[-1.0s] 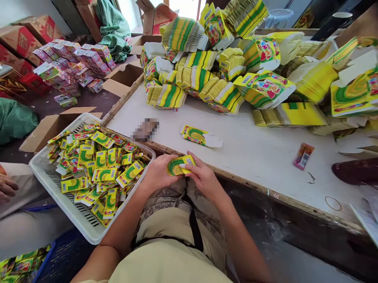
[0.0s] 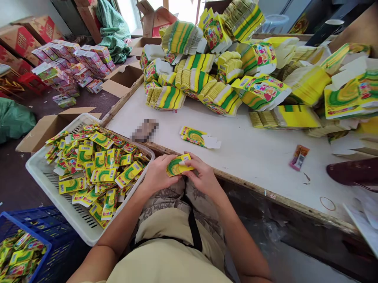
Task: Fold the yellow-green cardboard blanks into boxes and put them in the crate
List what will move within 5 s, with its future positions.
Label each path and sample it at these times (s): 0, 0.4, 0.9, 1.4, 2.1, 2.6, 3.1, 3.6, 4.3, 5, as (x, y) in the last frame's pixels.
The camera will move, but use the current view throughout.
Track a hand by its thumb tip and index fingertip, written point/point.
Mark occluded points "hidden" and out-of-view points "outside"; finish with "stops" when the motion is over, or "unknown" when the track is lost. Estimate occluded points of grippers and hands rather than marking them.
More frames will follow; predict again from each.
yellow-green cardboard box: (179, 164) (139, 157) (107, 167) (107, 167) (107, 167) (107, 167) (107, 167) (107, 167) (107, 167) hidden
yellow-green cardboard box: (197, 138) (197, 138) (191, 135) (152, 164) (169, 172) (174, 172) (172, 171) (171, 169) (173, 167) hidden
left hand: (178, 175)/(178, 159) (142, 167)/(136, 154) (169, 175)/(169, 157) (158, 158)/(164, 155) (183, 185)/(181, 162) (182, 186)/(182, 165) (172, 180)/(173, 165) (172, 178)/(173, 163) (172, 175)/(174, 160) (154, 168)/(153, 157)
right hand: (185, 171)/(182, 164) (189, 153)/(193, 141) (197, 146)/(204, 139) (169, 177)/(173, 168) (187, 174)/(193, 158) (178, 181)/(178, 162) (181, 177)/(175, 171) (180, 177)/(176, 172) (177, 174)/(180, 156) (203, 144)/(204, 138)

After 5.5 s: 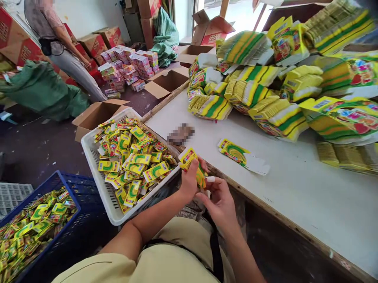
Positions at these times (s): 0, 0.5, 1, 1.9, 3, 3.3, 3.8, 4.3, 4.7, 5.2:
yellow-green cardboard box: (194, 166) (221, 176) (214, 183) (209, 180) (207, 179) (206, 175) (207, 177) (129, 151) hidden hidden
yellow-green cardboard box: (239, 155) (239, 155) (239, 155) (239, 155) (239, 155) (239, 155) (239, 155) (235, 149) (234, 149) (193, 162)
left hand: (197, 159)/(204, 164) (209, 177)/(212, 167) (210, 198)/(212, 174) (203, 188)/(206, 173) (203, 188)/(206, 171) (201, 175)/(193, 162) (205, 176)/(199, 167) (126, 148)/(117, 143) (176, 160)/(173, 151) (190, 152)/(197, 155)
right hand: (199, 191)/(207, 181) (232, 187)/(231, 189) (226, 188)/(245, 173) (214, 188)/(212, 173) (212, 187)/(208, 180) (216, 187)/(214, 179) (211, 185)/(222, 171) (244, 160)/(247, 153) (244, 161)/(250, 155) (194, 188)/(203, 176)

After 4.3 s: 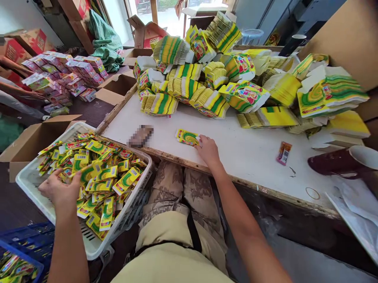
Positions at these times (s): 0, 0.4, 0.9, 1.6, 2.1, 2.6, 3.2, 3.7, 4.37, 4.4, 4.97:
yellow-green cardboard box: (188, 138) (187, 138) (151, 160) (169, 173) (179, 182) (174, 174) (173, 174) (168, 174) (164, 169) (164, 169) (148, 161)
left hand: (80, 170)/(66, 169) (138, 164)/(134, 156) (143, 153)/(153, 153) (176, 196)/(172, 158) (183, 191)/(181, 169) (173, 185)/(171, 167) (173, 184)/(173, 168) (170, 184)/(168, 168) (160, 169)/(158, 163) (159, 169)/(157, 163) (136, 163)/(134, 160)
right hand: (197, 145)/(197, 138) (196, 145)/(198, 139) (159, 184)/(164, 171) (184, 176)/(177, 180) (179, 171)/(177, 160) (181, 178)/(173, 166) (180, 180)/(176, 175) (171, 180)/(170, 176) (171, 178)/(175, 162) (170, 179)/(175, 159) (175, 157)/(177, 143)

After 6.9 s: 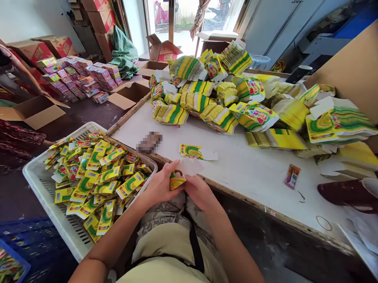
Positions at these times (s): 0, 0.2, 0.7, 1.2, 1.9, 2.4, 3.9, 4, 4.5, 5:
yellow-green cardboard box: (195, 152) (195, 152) (195, 152) (195, 152) (190, 150) (193, 151) (173, 171) (176, 174) (178, 179) (183, 189)
left hand: (180, 187)/(179, 163) (176, 188)/(181, 173) (172, 172)/(163, 161) (169, 169)/(162, 160) (109, 159)/(98, 153) (167, 176)/(168, 170) (171, 174)/(171, 165) (174, 169)/(174, 169) (182, 193)/(179, 170) (184, 201)/(185, 176)
right hand: (184, 172)/(175, 162) (179, 176)/(174, 164) (186, 176)/(185, 161) (180, 182)/(181, 175) (198, 156)/(199, 150) (197, 158)/(202, 152) (176, 183)/(178, 174) (183, 178)/(183, 177) (187, 184)/(190, 171) (186, 179)/(182, 170)

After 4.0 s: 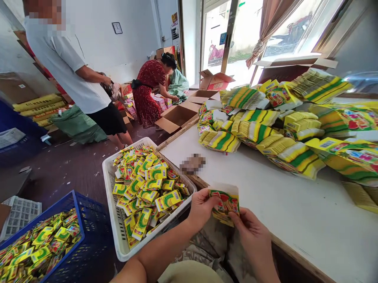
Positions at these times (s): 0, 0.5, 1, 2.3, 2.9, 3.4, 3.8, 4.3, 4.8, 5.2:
yellow-green cardboard box: (224, 204) (225, 210) (230, 225) (221, 200) (221, 199) (217, 201) (218, 201) (221, 202) (205, 200) hidden
left hand: (222, 196)/(221, 198) (228, 230)/(226, 201) (229, 243)/(234, 212) (216, 196)/(214, 196) (216, 197)/(216, 198) (213, 199)/(214, 200) (213, 197)/(215, 198) (215, 202)/(215, 199) (197, 196)/(196, 194) (151, 186)/(145, 175)
right hand: (232, 212)/(231, 212) (237, 221)/(243, 207) (235, 215)/(229, 203) (231, 215)/(225, 206) (231, 213)/(227, 207) (226, 215)/(224, 207) (228, 215)/(225, 207) (226, 209)/(234, 189) (215, 215)/(228, 191) (194, 212)/(194, 197)

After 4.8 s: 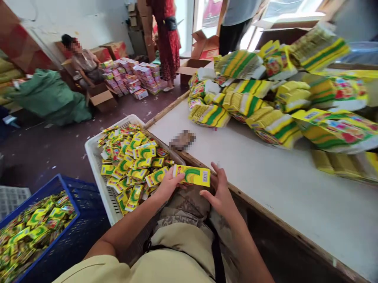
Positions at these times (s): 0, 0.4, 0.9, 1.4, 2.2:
white plastic crate: (133, 167) (133, 167) (133, 167) (123, 160) (132, 174)
left hand: (184, 172)/(183, 170) (139, 166)/(131, 156) (126, 174)/(126, 171) (102, 183)/(94, 180) (104, 192)/(97, 187)
right hand: (200, 187)/(214, 165) (181, 186)/(181, 173) (167, 188)/(164, 179) (163, 180)/(162, 177) (168, 185)/(168, 183)

